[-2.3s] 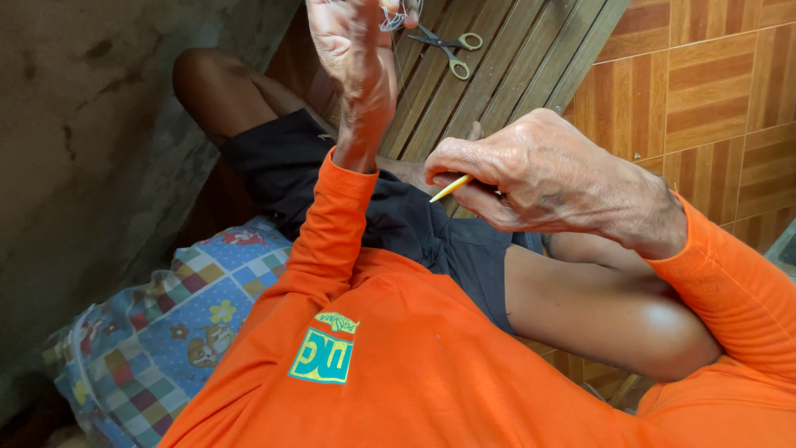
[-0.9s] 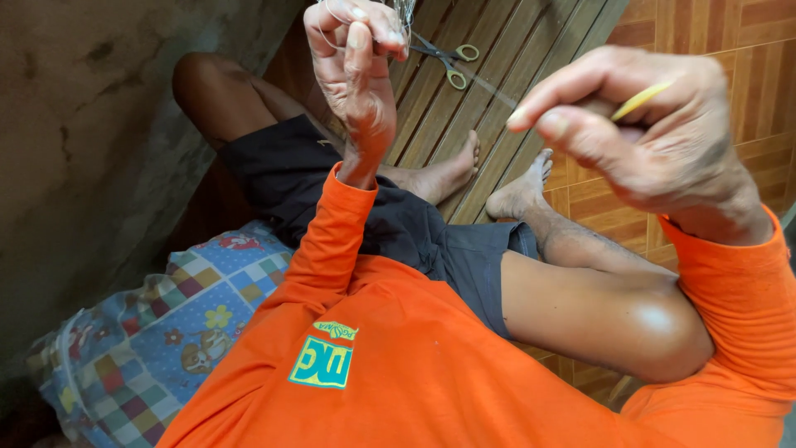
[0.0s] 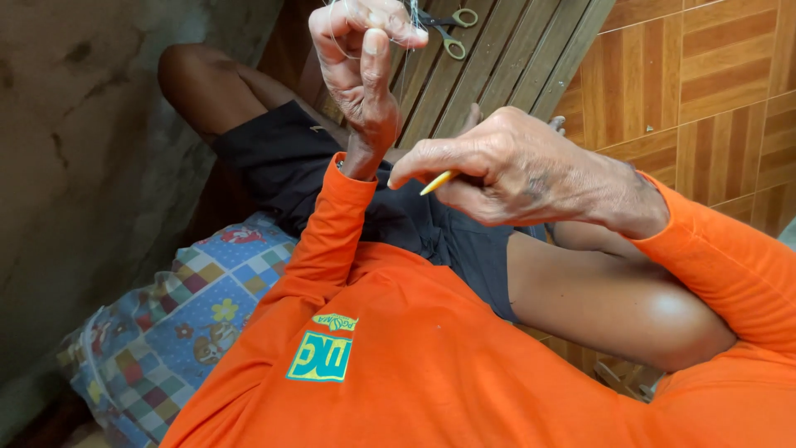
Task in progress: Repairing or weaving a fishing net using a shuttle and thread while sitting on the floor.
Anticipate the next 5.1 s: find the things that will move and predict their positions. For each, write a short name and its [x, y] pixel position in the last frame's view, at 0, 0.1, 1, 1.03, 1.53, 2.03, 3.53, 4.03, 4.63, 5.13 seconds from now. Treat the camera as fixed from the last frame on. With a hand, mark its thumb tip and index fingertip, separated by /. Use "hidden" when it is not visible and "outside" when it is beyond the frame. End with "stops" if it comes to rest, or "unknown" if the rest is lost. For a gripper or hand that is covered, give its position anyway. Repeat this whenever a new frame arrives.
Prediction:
yellow netting shuttle: [443, 179] [439, 176] [427, 39] [425, 36] [418, 33] [418, 27] hidden hidden outside [442, 65]
nylon fishing net: [412, 12] [414, 11] [381, 11] [381, 10] [386, 12] [385, 9] outside outside outside hidden
left hand: [376, 35]/[371, 25] [375, 35]/[369, 25] [326, 34]/[326, 19] [326, 34]/[325, 18] [325, 34]/[328, 10] [335, 29]/outside [392, 13]/outside [364, 5]/outside outside outside
right hand: [447, 188]/[408, 183] [445, 184]/[411, 179] [452, 57]/[431, 47] [446, 54]/[426, 42] [434, 48]/[417, 36] [434, 40]/[413, 30] unknown

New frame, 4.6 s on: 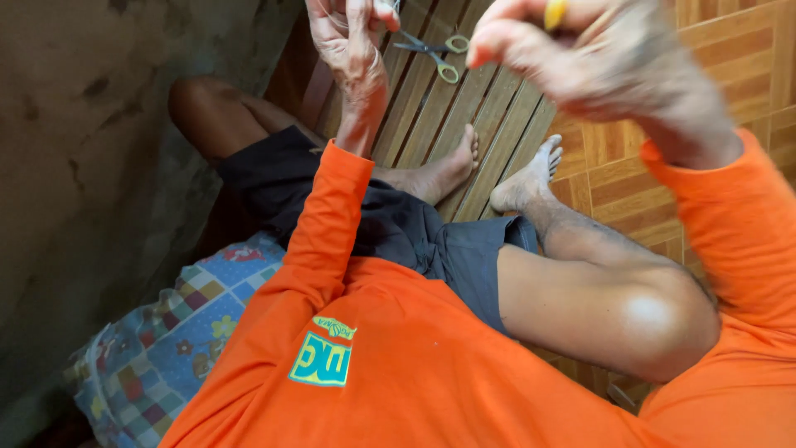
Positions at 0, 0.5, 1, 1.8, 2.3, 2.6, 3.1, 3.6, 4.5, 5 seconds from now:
yellow netting shuttle: [555, 14] [424, 83] [414, 46] hidden hidden hidden hidden hidden [395, 87] outside
scissors with pale green handles: [435, 52] [435, 52] [435, 52] [433, 40] [434, 58] [431, 36] [386, 5] outside [428, 35] [434, 35]
left hand: [361, 3]/outside outside [368, 21]/[384, 25] [359, 36]/[377, 66] [363, 53]/[378, 83] [370, 61]/[386, 88] [392, 69]/[404, 100] [398, 72]/[405, 101] [366, 29]/[382, 23] outside
right hand: [494, 39]/[489, 60] [441, 91]/[409, 67] [410, 61]/[397, 37] [443, 65]/[434, 43] [452, 74]/[452, 60] [438, 59]/[446, 32] [401, 27]/outside [392, 17]/outside [445, 47]/[440, 32] outside

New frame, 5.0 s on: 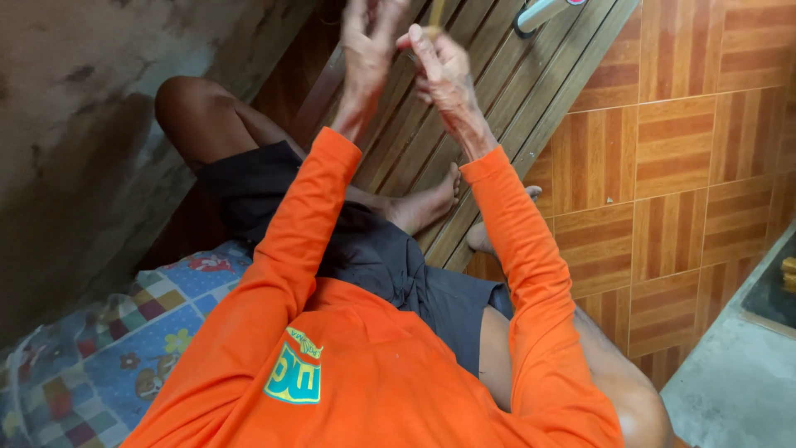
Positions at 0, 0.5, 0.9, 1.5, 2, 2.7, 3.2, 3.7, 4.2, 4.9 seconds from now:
yellow netting shuttle: [437, 15] [436, 18] [513, 32] [677, 62] [666, 96] [618, 76] [606, 70] [602, 66] [594, 61] [591, 56]
scissors with pale green handles: [440, 90] [458, 101] stops
nylon fishing net: hidden hidden [389, 4] outside outside outside outside outside outside outside
left hand: [377, 3]/outside outside [336, 18]/outside outside outside outside outside outside outside outside
right hand: [420, 32]/[411, 49] outside/[381, 3] outside [706, 14]/outside [720, 53]/outside [652, 34]/outside [630, 23]/outside [627, 23]/outside [616, 21]/outside [610, 17]/outside

